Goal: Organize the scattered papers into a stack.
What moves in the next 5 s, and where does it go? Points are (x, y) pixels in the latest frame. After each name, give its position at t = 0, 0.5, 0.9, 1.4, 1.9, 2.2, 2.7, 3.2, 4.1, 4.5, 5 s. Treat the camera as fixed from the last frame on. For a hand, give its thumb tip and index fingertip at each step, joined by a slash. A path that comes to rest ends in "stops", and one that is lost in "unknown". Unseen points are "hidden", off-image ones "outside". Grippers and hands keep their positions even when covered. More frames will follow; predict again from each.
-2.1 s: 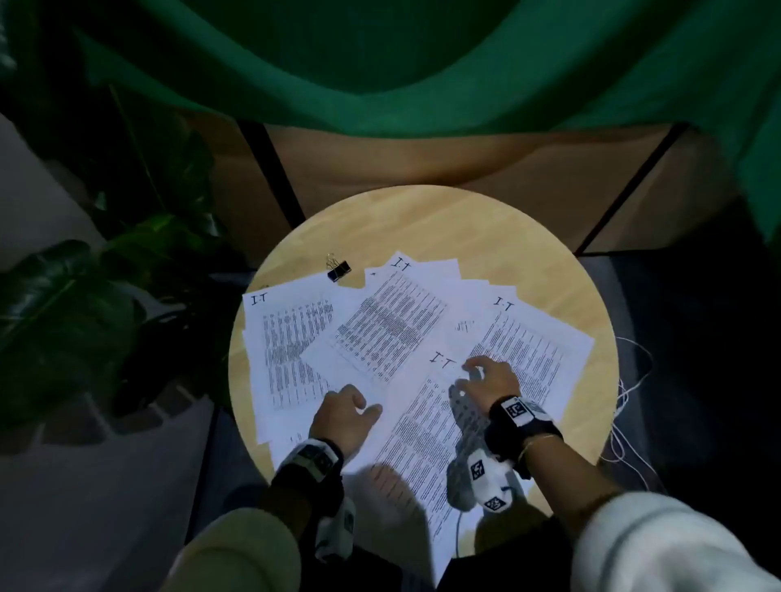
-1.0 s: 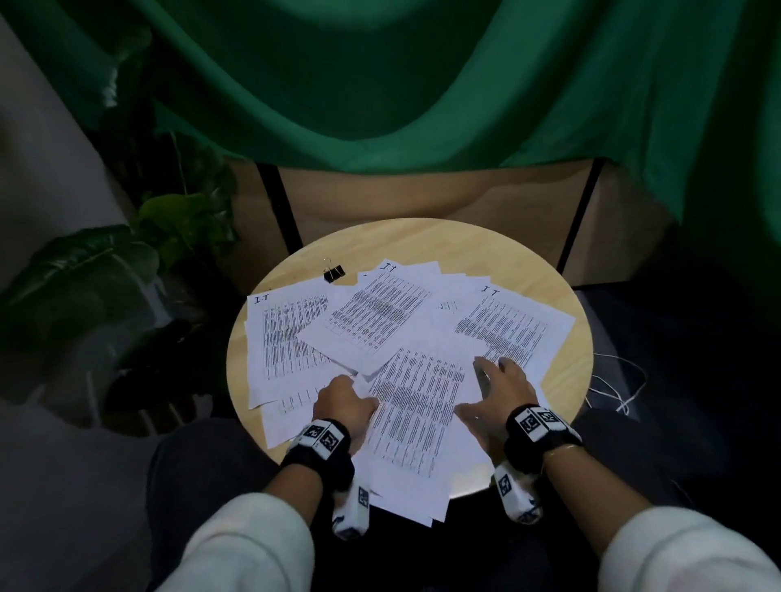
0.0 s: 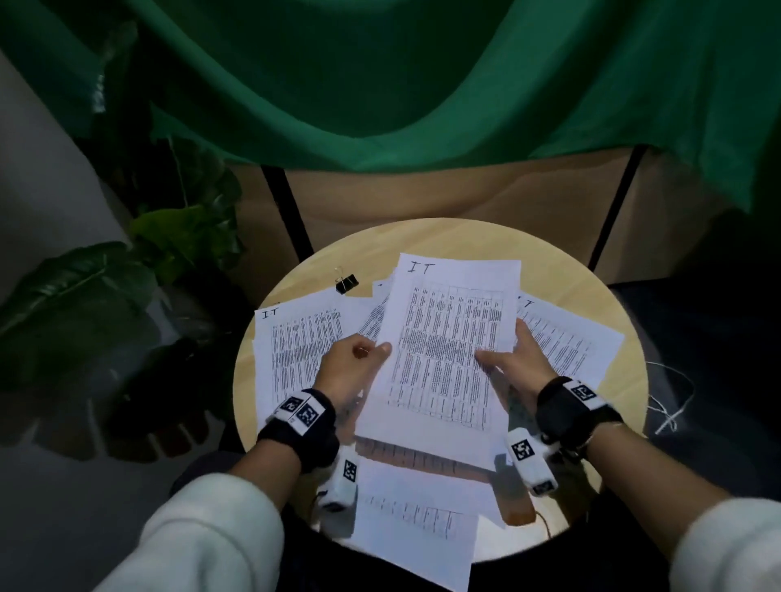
printed sheet marked IT: (445, 352) (467, 359) (459, 383) (458, 419) hidden hidden hidden hidden hidden hidden hidden
printed sheet marked IT: (372, 320) (388, 326) (349, 253) (417, 356) (429, 376) (433, 387) (437, 390) hidden hidden hidden hidden
printed sheet marked IT: (300, 352) (300, 352) (300, 352) (300, 352) (300, 352) (302, 359) (277, 293) (488, 366) (574, 345) (568, 336) (574, 334)
printed sheet marked IT: (564, 344) (564, 344) (564, 344) (564, 344) (564, 344) (564, 344) (564, 344) (564, 344) (564, 344) (476, 365) (410, 309)
left hand: (390, 346)/(381, 358) (362, 367)/(332, 359) (294, 287)/(284, 295) (361, 397)/(355, 394) (293, 397)/(233, 387) (278, 408)/(241, 422) (231, 324)/(220, 316) (435, 390)/(427, 388) (468, 390)/(428, 367) (430, 384)/(423, 374) (356, 370)/(350, 364)
right hand: (475, 354)/(494, 318) (494, 362)/(516, 314) (491, 385)/(477, 358) (500, 332)/(458, 356) (466, 393)/(478, 355) (478, 399)/(486, 336) (472, 377)/(468, 363) (519, 369)/(522, 351) (623, 337)/(616, 301) (609, 329)/(609, 296) (529, 308)/(557, 291)

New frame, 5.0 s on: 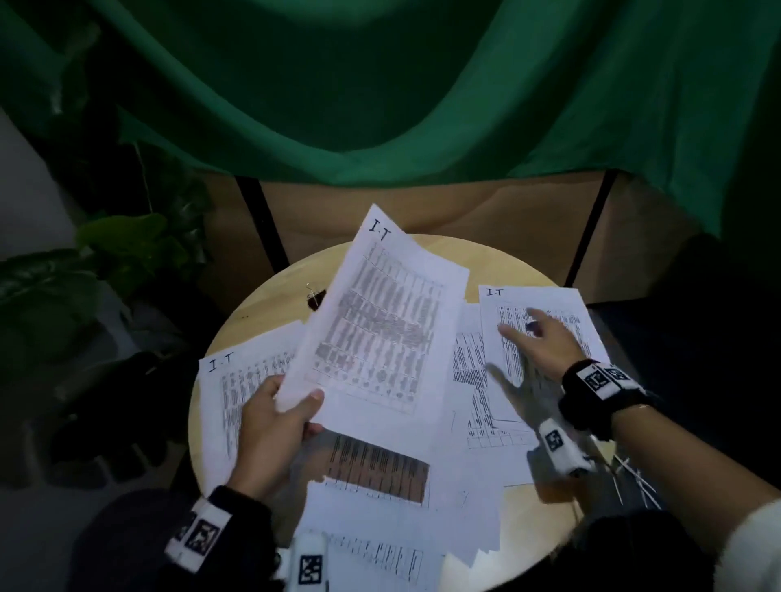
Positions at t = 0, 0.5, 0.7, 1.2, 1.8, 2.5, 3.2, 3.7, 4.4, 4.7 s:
printed sheet marked IT: (378, 327) (409, 399) (397, 409) (382, 408) hidden hidden hidden hidden hidden hidden
printed sheet marked IT: (238, 397) (238, 397) (253, 414) (213, 346) (421, 420) (427, 436) hidden hidden hidden hidden
printed sheet marked IT: hidden hidden hidden hidden (297, 401) (305, 391) (400, 432) (481, 340) (532, 352) (537, 357)
printed sheet marked IT: (378, 482) (378, 482) (378, 482) (378, 482) (378, 482) (378, 482) (378, 482) (378, 482) (334, 439) (354, 380)
left hand: (316, 393)/(309, 386) (261, 423)/(221, 417) (231, 444)/(182, 445) (160, 361)/(149, 364) (376, 418)/(362, 419) (263, 387)/(254, 382) (363, 425)/(355, 411) (368, 419)/(323, 414) (295, 411)/(282, 414) (300, 365)/(289, 363)
right hand: (500, 328)/(529, 311) (428, 411)/(438, 383) (423, 421)/(435, 397) (416, 422)/(444, 353) (452, 410)/(473, 396) (467, 433)/(471, 377) (434, 434)/(436, 422) (537, 373)/(545, 324) (587, 355)/(591, 349) (514, 339)/(535, 328)

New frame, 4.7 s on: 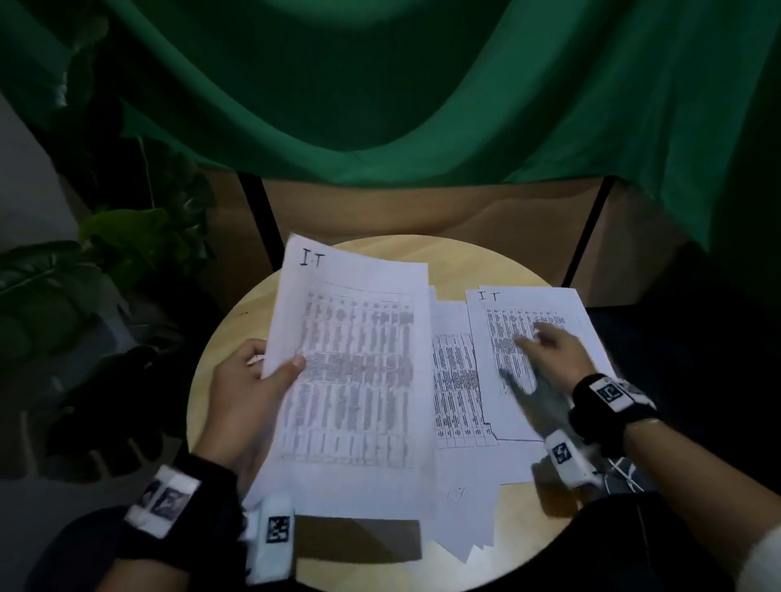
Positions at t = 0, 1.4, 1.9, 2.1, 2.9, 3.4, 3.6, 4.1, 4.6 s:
printed sheet marked IT: (354, 376) (377, 451) hidden hidden hidden hidden hidden hidden hidden
printed sheet marked IT: hidden (239, 319) (370, 423) (386, 425) (380, 436) (399, 466) hidden hidden hidden
printed sheet marked IT: (254, 378) (254, 378) (254, 378) (254, 378) (205, 372) (343, 394) (387, 416) (482, 315) (523, 354)
printed sheet marked IT: hidden hidden hidden hidden (296, 396) (296, 396) (296, 396) (296, 396) (329, 369)
left hand: (302, 360)/(292, 358) (201, 352)/(194, 344) (308, 410)/(292, 422) (283, 424)/(223, 416) (160, 379)/(158, 380) (306, 402)/(310, 399) (337, 411)/(337, 416) (307, 418)/(259, 402) (249, 384)/(253, 403)
right hand: (512, 340)/(532, 329) (427, 432)/(412, 408) (409, 414)/(420, 411) (417, 420)/(439, 405) (434, 443)/(405, 420) (439, 368)/(404, 400) (425, 397)/(428, 409) (531, 335)/(545, 288) (566, 354)/(568, 337)

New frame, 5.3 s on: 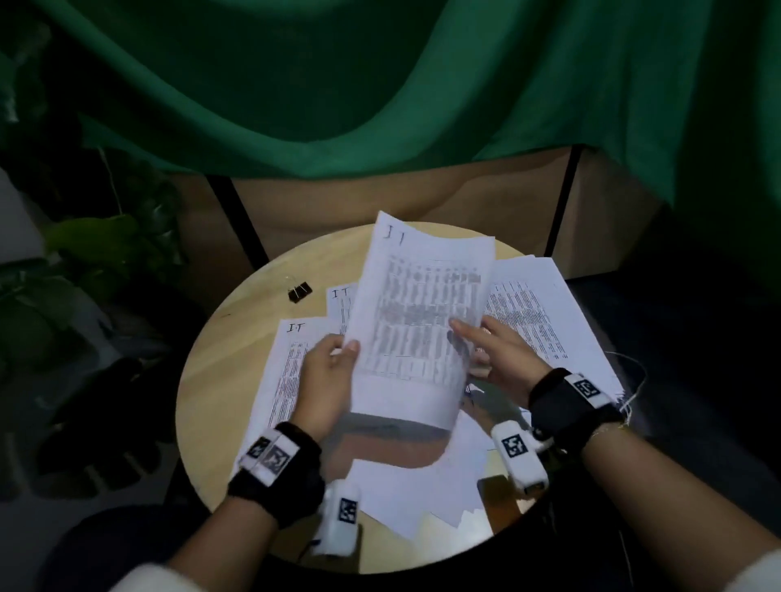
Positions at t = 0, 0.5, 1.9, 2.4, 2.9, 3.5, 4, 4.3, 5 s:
printed sheet marked IT: (417, 317) (490, 356) (487, 376) (504, 398) hidden hidden hidden hidden hidden
printed sheet marked IT: (422, 347) (422, 347) (334, 327) (421, 375) (449, 382) (443, 390) hidden hidden hidden
printed sheet marked IT: (374, 330) (374, 330) (374, 330) (374, 330) (370, 344) (314, 266) (407, 375) (430, 343) (507, 325)
printed sheet marked IT: hidden hidden hidden hidden hidden (360, 408) (360, 408) (360, 408) (358, 392)
left hand: (353, 343)/(358, 357) (421, 384)/(380, 379) (303, 333)/(295, 328) (400, 379)/(380, 344) (359, 386)/(314, 378) (253, 306)/(245, 303) (375, 401)/(368, 401) (362, 409)/(337, 401) (301, 414)/(291, 417)
right hand: (453, 327)/(453, 320) (515, 366)/(535, 335) (508, 381)/(528, 320) (500, 337)/(472, 369) (498, 386)/(513, 358) (492, 389)/(472, 368) (463, 380)/(472, 364) (499, 354)/(501, 304) (562, 327)/(561, 311)

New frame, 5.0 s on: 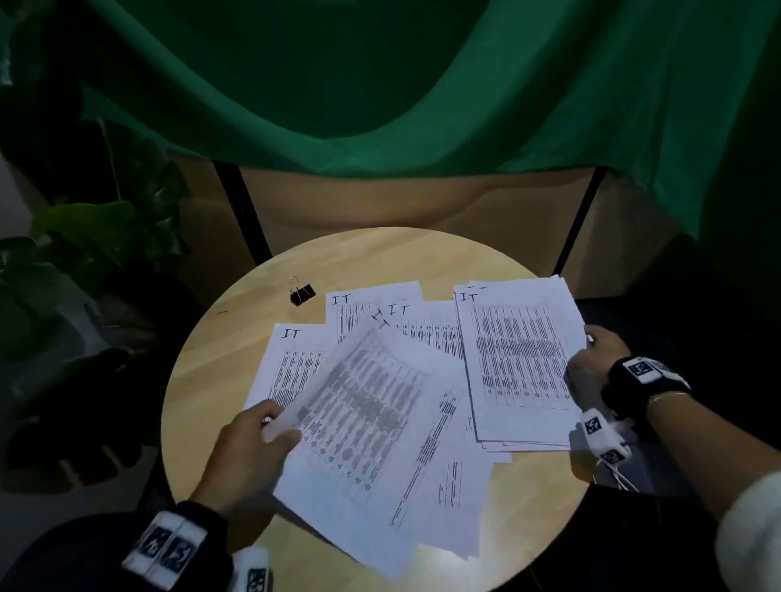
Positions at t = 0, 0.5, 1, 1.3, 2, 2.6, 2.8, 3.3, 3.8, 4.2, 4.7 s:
printed sheet marked IT: (360, 415) (360, 325) (427, 409) (450, 424) (426, 435) (414, 440) (401, 448) hidden hidden hidden hidden
printed sheet marked IT: hidden hidden (267, 489) (267, 489) (264, 514) (137, 447) (164, 473) (284, 504) (345, 474) (335, 542) hidden
printed sheet marked IT: (290, 372) (290, 372) (290, 372) (290, 372) (290, 372) (290, 372) (290, 372) (290, 372) (261, 409) (258, 299) (449, 371)
left hand: (297, 432)/(286, 436) (301, 388)/(302, 388) (376, 432)/(362, 433) (346, 449)/(301, 406) (313, 449)/(277, 397) (235, 362)/(216, 350) (266, 378)/(247, 362) (322, 414)/(298, 425) (223, 424)/(206, 421) (222, 343)/(217, 323) (384, 387)/(360, 378)
right hand: (574, 360)/(573, 342) (504, 332)/(515, 325) (479, 386)/(484, 380) (499, 436)/(513, 400) (472, 442)/(485, 394) (458, 448)/(457, 401) (426, 401)/(417, 400) (395, 420)/(429, 389) (413, 432)/(448, 371) (402, 426)/(390, 388) (480, 394)/(479, 365)

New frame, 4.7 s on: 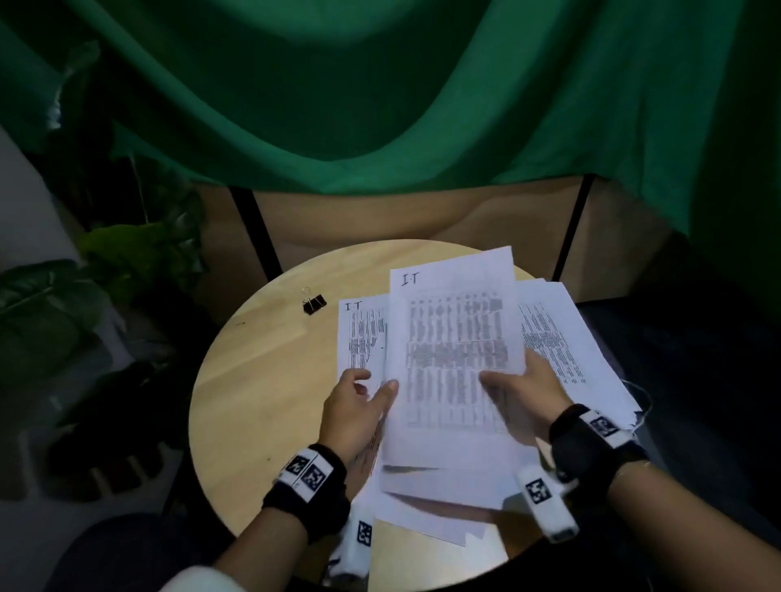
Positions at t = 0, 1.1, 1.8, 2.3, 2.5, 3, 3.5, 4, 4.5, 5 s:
printed sheet marked IT: (454, 360) (522, 353) (531, 354) stops
printed sheets marked IT: (364, 339) (340, 375) (324, 339) (338, 367) (359, 409) (401, 372) (505, 394) (496, 416) (457, 411) hidden
printed sheet marked IT: hidden (386, 455) (407, 402) (409, 372) (431, 413) hidden hidden hidden hidden hidden
printed sheet marked IT: hidden (455, 420) (455, 420) (449, 388) (464, 346) (465, 452) hidden hidden hidden hidden
printed sheet marked IT: hidden hidden hidden hidden hidden hidden (421, 394) (378, 410) (353, 311) (427, 360)
left hand: (395, 381)/(372, 375) (301, 399)/(295, 400) (286, 380)/(288, 378) (290, 398)/(297, 394) (311, 419)/(320, 418) (357, 387)/(366, 386) (421, 436)/(386, 410) (331, 412)/(320, 408) (297, 361)/(291, 352) (380, 403)/(371, 407)
right hand: (484, 382)/(482, 355) (561, 364)/(559, 340) (418, 392)/(441, 401) (462, 368)/(451, 359) (431, 364)/(449, 380) (479, 372)/(467, 371) (544, 399)/(563, 345) (542, 431)/(524, 400) (493, 363)/(474, 374) (467, 381)/(462, 346)

